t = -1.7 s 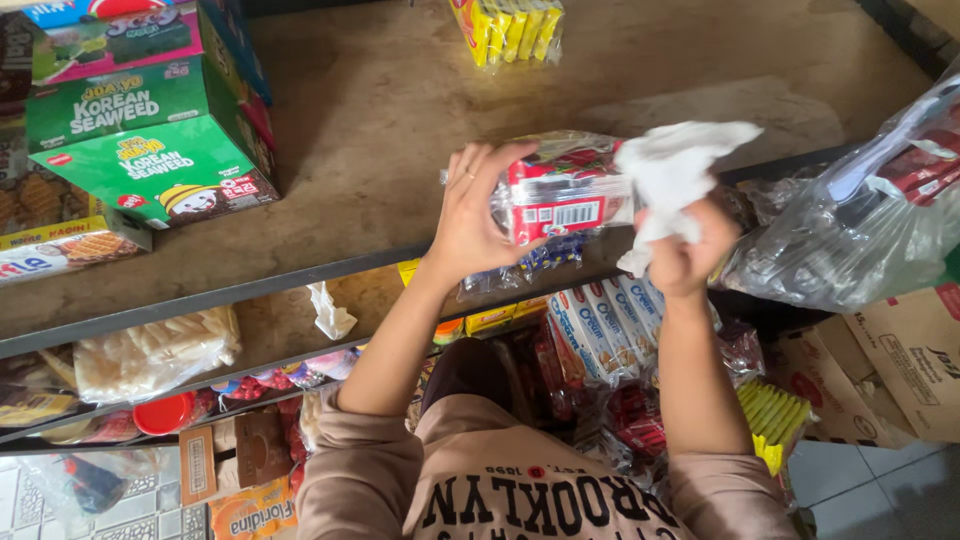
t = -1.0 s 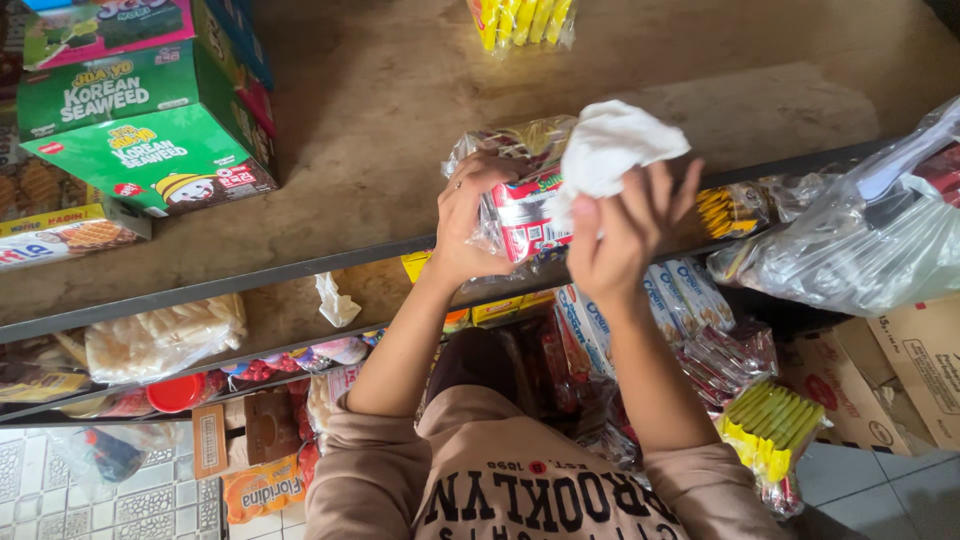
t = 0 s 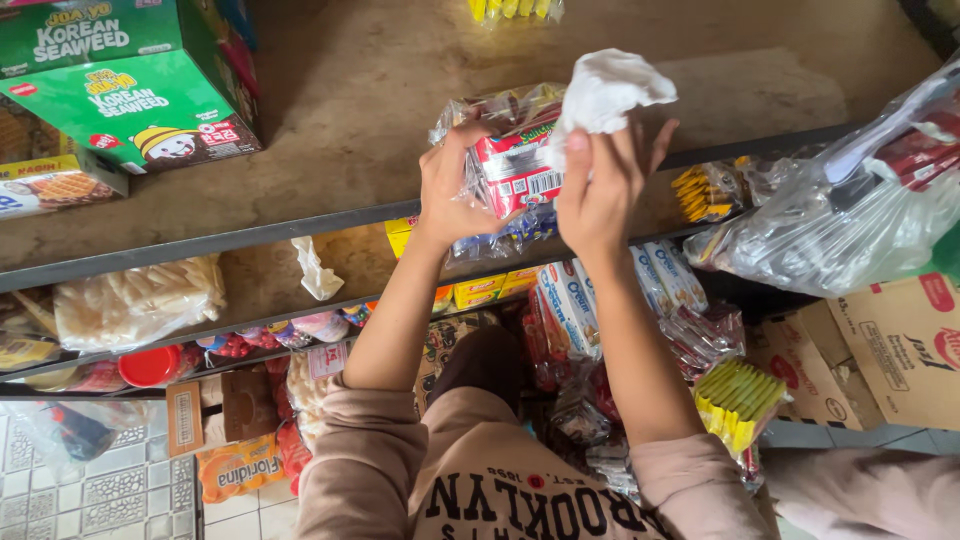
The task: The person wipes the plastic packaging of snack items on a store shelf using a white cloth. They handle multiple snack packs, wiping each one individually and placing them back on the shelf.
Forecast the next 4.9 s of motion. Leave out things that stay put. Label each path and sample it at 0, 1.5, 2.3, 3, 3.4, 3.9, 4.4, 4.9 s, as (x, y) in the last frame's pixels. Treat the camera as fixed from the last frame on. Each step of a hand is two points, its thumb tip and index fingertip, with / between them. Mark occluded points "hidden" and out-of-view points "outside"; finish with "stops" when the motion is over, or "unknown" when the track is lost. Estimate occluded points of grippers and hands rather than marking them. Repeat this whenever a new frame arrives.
white wiping cloth: (607, 94) (581, 197) (584, 155) (593, 361) (470, 360) (564, 318) (592, 303) (565, 339)
clear bag of red snack packets: (513, 158) (499, 113) (431, 172) (450, 338) (472, 329) (535, 326) (558, 323) (567, 311)
left hand: (529, 190)/(489, 138) (491, 144)/(417, 70) (312, 196)/(359, 147) (398, 316)/(442, 304) (434, 318)/(478, 308) (503, 312)/(551, 305) (532, 306)/(571, 299) (526, 303)/(566, 306)
right hand: (577, 137)/(573, 120) (572, 122)/(564, 116) (580, 193)/(589, 159) (593, 387)/(612, 332) (458, 397)/(453, 384) (552, 355)/(547, 349) (578, 340)/(573, 327) (551, 363)/(548, 347)

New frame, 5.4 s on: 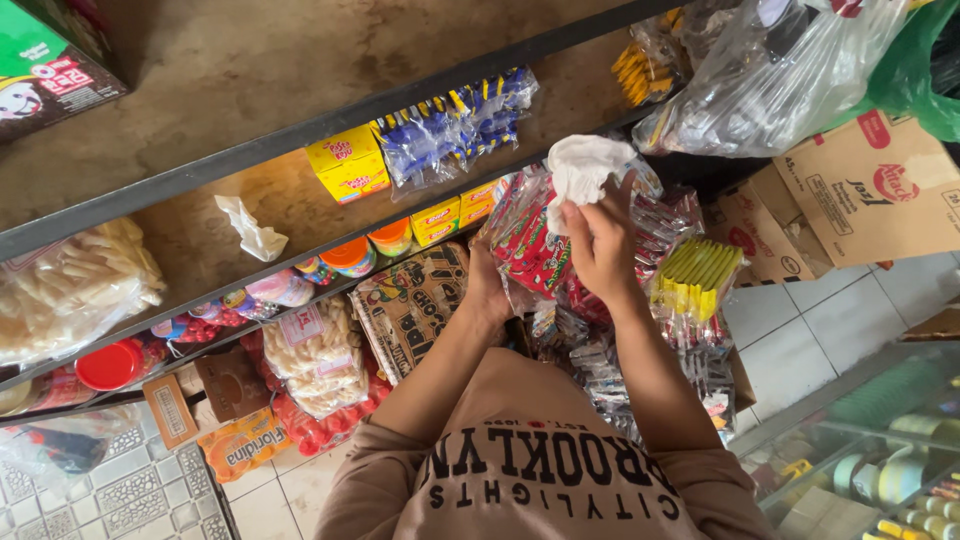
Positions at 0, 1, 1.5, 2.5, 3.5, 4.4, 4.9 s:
white wiping cloth: (585, 170) (585, 167) (554, 190) (486, 149) (294, 35) (308, 44) (308, 44)
clear bag of red snack packets: (533, 237) (526, 233) (511, 243) (451, 243) (354, 251) (384, 231) (476, 223)
left hand: (499, 221)/(543, 209) (500, 216)/(541, 205) (487, 227)/(525, 213) (416, 233)/(451, 212) (310, 272)/(348, 240) (363, 245)/(388, 205) (480, 250)/(434, 238)
right hand: (569, 208)/(561, 206) (567, 202)/(559, 207) (536, 228)/(530, 221) (469, 190)/(467, 188) (245, 31)/outside (354, 285)/(325, 231) (545, 241)/(568, 178)

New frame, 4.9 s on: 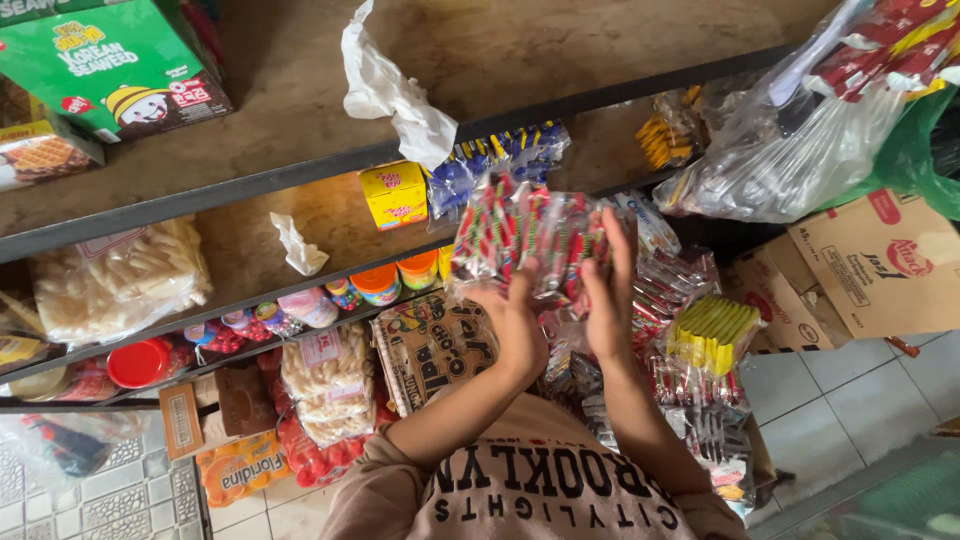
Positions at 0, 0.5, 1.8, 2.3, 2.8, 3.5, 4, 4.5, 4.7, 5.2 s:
clear bag of red snack packets: (528, 243) (583, 77) outside outside (520, 65) stops
clear bag of red snack packets: (665, 291) (665, 291) (665, 291) (665, 291) (665, 291) (665, 291) (657, 301) (654, 297) (656, 295) (607, 262)
left hand: (528, 268)/(482, 258) (575, 76)/(505, 36) (523, 64)/(518, 34) (532, 78)/(526, 58) (552, 165)/(553, 147) (567, 341)/(568, 318) (578, 364)/(578, 338) (575, 358)/(573, 332) (577, 352)/(571, 326) (554, 283)/(551, 289)
right hand: (589, 262)/(612, 210) (603, 181)/(661, 108) (527, 74)/(560, 46) (537, 80)/(563, 44) (556, 172)/(569, 133) (569, 338)/(579, 315) (651, 315)/(640, 320) (665, 300)/(649, 306) (672, 302)/(660, 308) (617, 302)/(614, 305)

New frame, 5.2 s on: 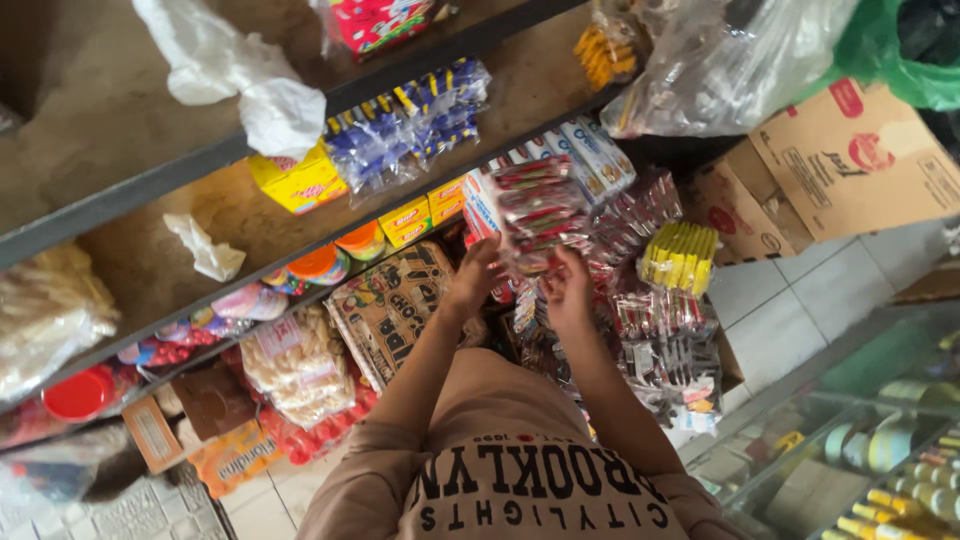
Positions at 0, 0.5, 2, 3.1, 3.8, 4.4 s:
white wiping cloth: (233, 75) (233, 75) (233, 75) (348, 180) (343, 222) (380, 214)
clear bag of red snack packets: (537, 213) (385, 229) (229, 246) (280, 197) (287, 201) (213, 212)
left hand: (492, 236)/(496, 239) (399, 235)/(418, 223) (322, 244)/(327, 220) (379, 248)/(332, 212) (372, 260)/(314, 220) (324, 248)/(291, 228)
right hand: (561, 248)/(560, 250) (471, 232)/(516, 186) (213, 116)/(212, 80) (341, 229)/(330, 182) (352, 264)/(327, 229) (379, 254)/(358, 220)

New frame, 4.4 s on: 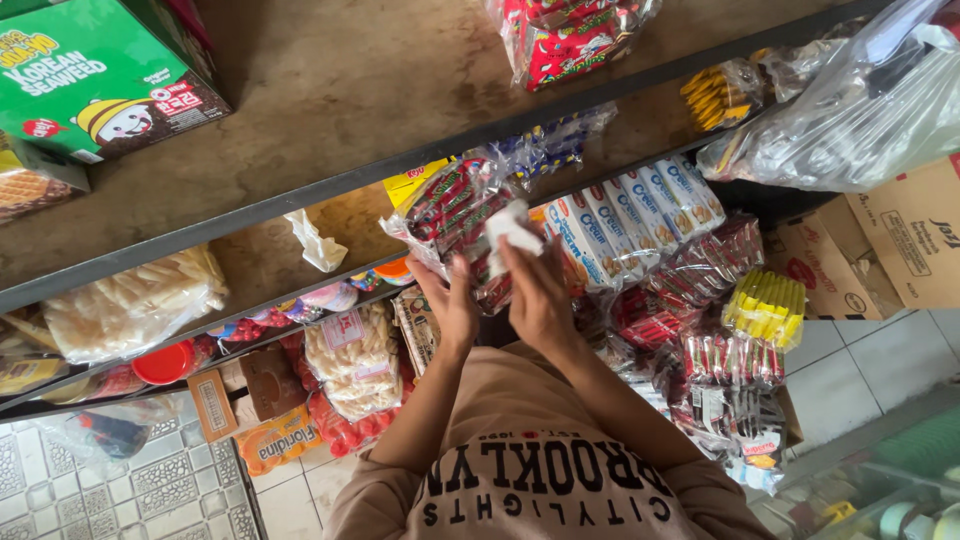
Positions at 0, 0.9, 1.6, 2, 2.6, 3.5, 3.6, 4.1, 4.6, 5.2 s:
white wiping cloth: (511, 234) (500, 247) (543, 192) (544, 202) (546, 219) (481, 187) (478, 188) (443, 288) (495, 181) (440, 292)
clear bag of red snack packets: (458, 222) (455, 241) (483, 252) (476, 249) (481, 246) (445, 271) (441, 272) (429, 247) (439, 283) (442, 241)
left hand: (460, 258)/(427, 235) (441, 251)/(472, 236) (444, 255)/(478, 238) (459, 266)/(473, 251) (458, 273)/(434, 231) (426, 285)/(399, 251) (425, 282)/(399, 249) (384, 282)/(369, 260) (390, 287)/(381, 255) (376, 263)/(383, 254)
right hand: (516, 272)/(505, 238) (511, 280)/(492, 254) (554, 219)/(541, 189) (550, 226)/(505, 229) (536, 252)/(530, 230) (467, 231)/(460, 201) (463, 230)/(459, 199) (429, 342)/(406, 319) (480, 233)/(471, 191) (420, 350)/(406, 310)

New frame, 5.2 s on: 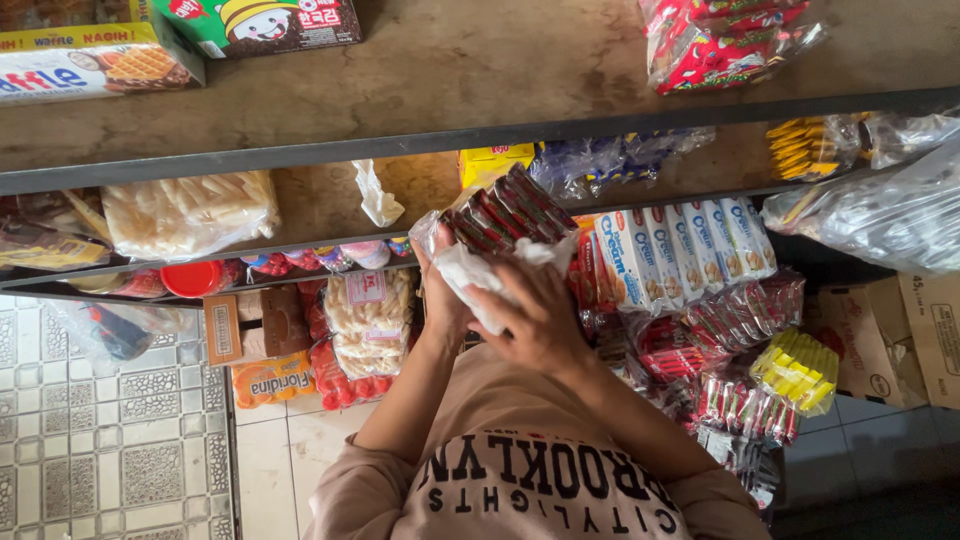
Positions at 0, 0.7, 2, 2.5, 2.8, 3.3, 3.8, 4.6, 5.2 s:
white wiping cloth: (487, 274) (599, 238) (563, 193) (580, 227) (603, 226) (506, 251) (497, 127) (452, 63) (452, 63)
clear bag of red snack packets: (502, 225) (541, 276) (520, 251) (504, 251) (506, 240) (517, 212) (480, 240) (471, 237) (500, 265)
left hand: (436, 230)/(440, 224) (526, 304)/(492, 219) (518, 288)/(458, 241) (456, 235)/(460, 214) (472, 235)/(494, 219) (477, 243)/(510, 231) (452, 240)/(492, 223) (433, 231)/(465, 212) (478, 251)/(510, 247)
right hand: (468, 324)/(469, 282) (579, 304)/(595, 250) (584, 245)/(562, 233) (608, 260)/(586, 250) (580, 275)/(591, 237) (513, 291)/(513, 266) (519, 184)/(505, 136) (434, 17)/outside (509, 344)/(484, 263)

